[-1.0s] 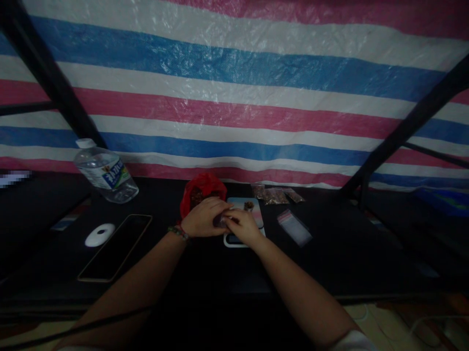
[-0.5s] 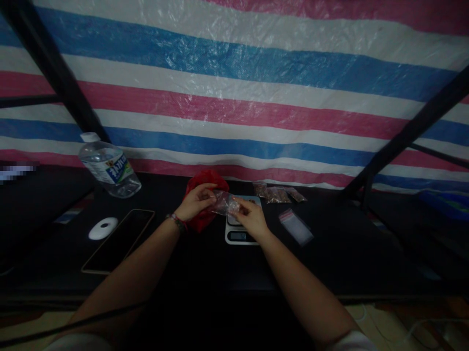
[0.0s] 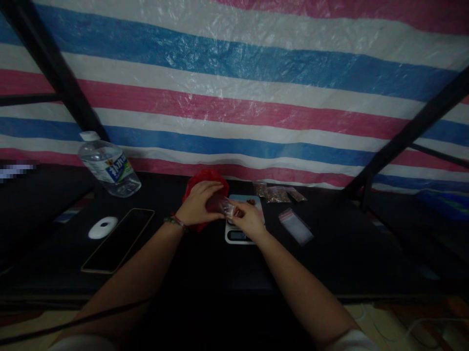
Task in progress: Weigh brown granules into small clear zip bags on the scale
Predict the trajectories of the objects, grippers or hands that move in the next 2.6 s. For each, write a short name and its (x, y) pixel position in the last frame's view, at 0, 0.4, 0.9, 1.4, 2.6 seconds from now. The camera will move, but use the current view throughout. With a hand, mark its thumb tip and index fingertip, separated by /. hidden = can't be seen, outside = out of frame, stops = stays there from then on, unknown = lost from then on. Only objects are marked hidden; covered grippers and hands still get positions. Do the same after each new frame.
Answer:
small clear plastic cup: (215, 203) (222, 215) (224, 205) (224, 206) (177, 184)
small clear zip bag with brown granules: (231, 210) (232, 215) (252, 204) (244, 203) (225, 200)
left hand: (224, 216)/(224, 187) (231, 229)/(236, 205) (233, 217)/(229, 197) (233, 214)/(230, 198) (186, 181)/(178, 177)
right hand: (227, 216)/(225, 202) (229, 215)/(227, 211) (251, 209)/(250, 200) (239, 210)/(243, 194) (226, 208)/(221, 193)

